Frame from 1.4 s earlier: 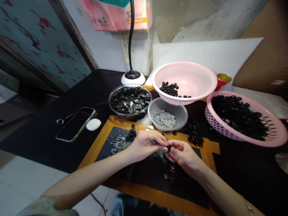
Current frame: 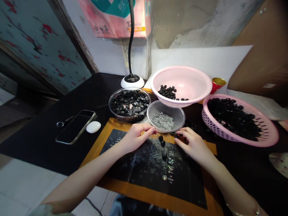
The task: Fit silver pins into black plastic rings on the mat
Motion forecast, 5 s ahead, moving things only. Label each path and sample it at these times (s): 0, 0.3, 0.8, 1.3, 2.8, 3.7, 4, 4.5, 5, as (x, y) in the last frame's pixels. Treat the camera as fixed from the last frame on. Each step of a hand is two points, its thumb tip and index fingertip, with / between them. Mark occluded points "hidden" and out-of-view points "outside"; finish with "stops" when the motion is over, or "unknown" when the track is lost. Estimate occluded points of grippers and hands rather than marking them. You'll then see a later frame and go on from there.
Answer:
bunch of assembled black rings: (162, 142) (162, 142) (162, 142) (165, 145) (184, 82) hidden hidden hidden hidden
black plastic ring: hidden hidden hidden hidden hidden hidden (137, 134) (158, 147) (161, 149)
left hand: (155, 129)/(158, 133) (155, 129)/(157, 134) (155, 130)/(158, 135) (156, 132)/(158, 135) (155, 132)/(157, 136) (141, 138)/(140, 135) (139, 138)/(137, 135) (157, 149)/(164, 147) (161, 154)/(164, 150)
right hand: (177, 138)/(175, 133) (176, 138)/(172, 135) (169, 143)/(165, 136) (166, 144)/(162, 140) (179, 88)/(179, 84) (162, 151)/(160, 149) (163, 150)/(160, 150) (166, 153)/(164, 152) (166, 154)/(165, 154)

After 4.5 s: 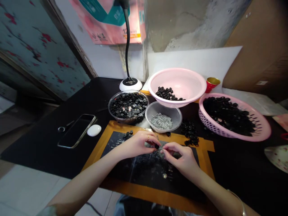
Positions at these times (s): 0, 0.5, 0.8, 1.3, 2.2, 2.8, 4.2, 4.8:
black plastic ring: (157, 146) (159, 148) (160, 148) (162, 144) (162, 144) (165, 147) (164, 150) (165, 150)
black plastic cap: hidden hidden hidden (171, 137) (167, 143) hidden hidden hidden
left hand: (156, 149)/(162, 147) (160, 153)/(162, 149) (161, 151)/(163, 148) (163, 149)/(163, 144) (162, 148)/(163, 142) (162, 149)/(163, 145) (161, 149)/(160, 155) (162, 150)/(163, 153)
right hand: (165, 152)/(163, 151) (165, 153)/(164, 153) (166, 150)/(164, 149) (170, 139)/(169, 137) (167, 146)/(165, 139) (165, 151)/(166, 145) (165, 154)/(162, 147) (166, 152)/(161, 147)

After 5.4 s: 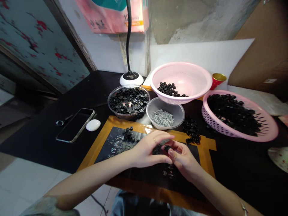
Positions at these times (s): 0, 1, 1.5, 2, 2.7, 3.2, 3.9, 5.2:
black plastic ring: (166, 148) hidden hidden (170, 132) stops
black plastic ring: hidden hidden (149, 134) (158, 144) (161, 146) (161, 144) (165, 144) (165, 141)
left hand: (172, 161)/(176, 141) (136, 128)/(136, 124) (148, 136)/(153, 136) (160, 150)/(161, 144) (163, 154)/(167, 141) (163, 149)/(162, 144) (166, 151)/(164, 149) (164, 146)/(164, 142)
right hand: (168, 151)/(164, 148) (172, 142)/(168, 136) (164, 146)/(162, 147) (169, 145)/(166, 143) (166, 146)/(165, 147) (168, 147)/(164, 147) (169, 145)/(169, 143) (174, 140)/(177, 140)

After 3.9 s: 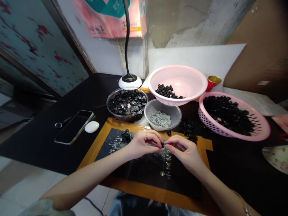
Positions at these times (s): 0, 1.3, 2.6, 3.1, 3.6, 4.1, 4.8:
left hand: (163, 151)/(161, 149) (161, 146)/(161, 143) (161, 150)/(161, 148) (163, 152)/(161, 150) (163, 151)/(163, 147) (162, 150)/(162, 145) (162, 147)/(162, 149)
right hand: (167, 145)/(166, 143) (171, 141)/(174, 140) (165, 150)/(167, 143) (166, 150)/(167, 145) (166, 150)/(167, 144) (168, 145)/(168, 143) (165, 149)/(159, 149)

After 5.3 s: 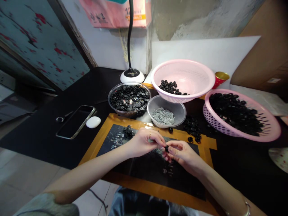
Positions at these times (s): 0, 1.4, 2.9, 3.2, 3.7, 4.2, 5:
black plastic ring: (167, 148) (166, 150) (174, 133) stops
black plastic ring: hidden hidden (156, 140) (159, 145) (161, 145) (162, 145) (163, 141)
left hand: (165, 146)/(164, 150) (175, 160)/(186, 143) (154, 143)/(161, 141) (158, 150)/(163, 145) (161, 150)/(164, 145) (161, 149)/(163, 144) (164, 145)/(164, 141)
right hand: (167, 149)/(163, 151) (167, 151)/(162, 144) (167, 149)/(166, 150) (167, 150)/(165, 150) (168, 151)/(165, 150) (167, 149)/(166, 148) (184, 139)/(182, 136)

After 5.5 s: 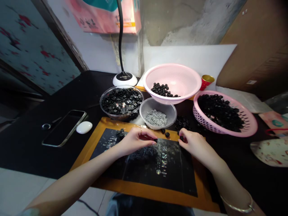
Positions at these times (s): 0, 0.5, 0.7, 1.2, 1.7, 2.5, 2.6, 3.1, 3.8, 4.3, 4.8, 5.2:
black plastic ring: (156, 140) (156, 141) (157, 141) (157, 141) (160, 144) (159, 145) (160, 145) (159, 144) (159, 144) (159, 146) (159, 153) (158, 154)
black plastic cap: (182, 138) (170, 140) (167, 138) (162, 141) hidden hidden hidden hidden hidden hidden hidden hidden
left hand: (156, 144)/(157, 140) (157, 146)/(157, 140) (156, 145)/(157, 140) (157, 147)/(157, 140) (157, 149)/(158, 143) (157, 150)/(158, 144) (157, 150)/(158, 144) (157, 149)/(157, 145) (156, 148)/(156, 148) (157, 150)/(154, 148) (157, 156)/(154, 154) (157, 155)/(154, 155)
right hand: (181, 139)/(179, 138) (169, 144)/(169, 140) (167, 142)/(165, 138) (164, 144)/(163, 138) (162, 149)/(163, 143) (162, 150)/(162, 142) (162, 150)/(161, 143) (162, 149)/(161, 142) (161, 150)/(161, 143) (161, 149)/(161, 144) (159, 156)/(154, 153) (157, 156)/(154, 155)

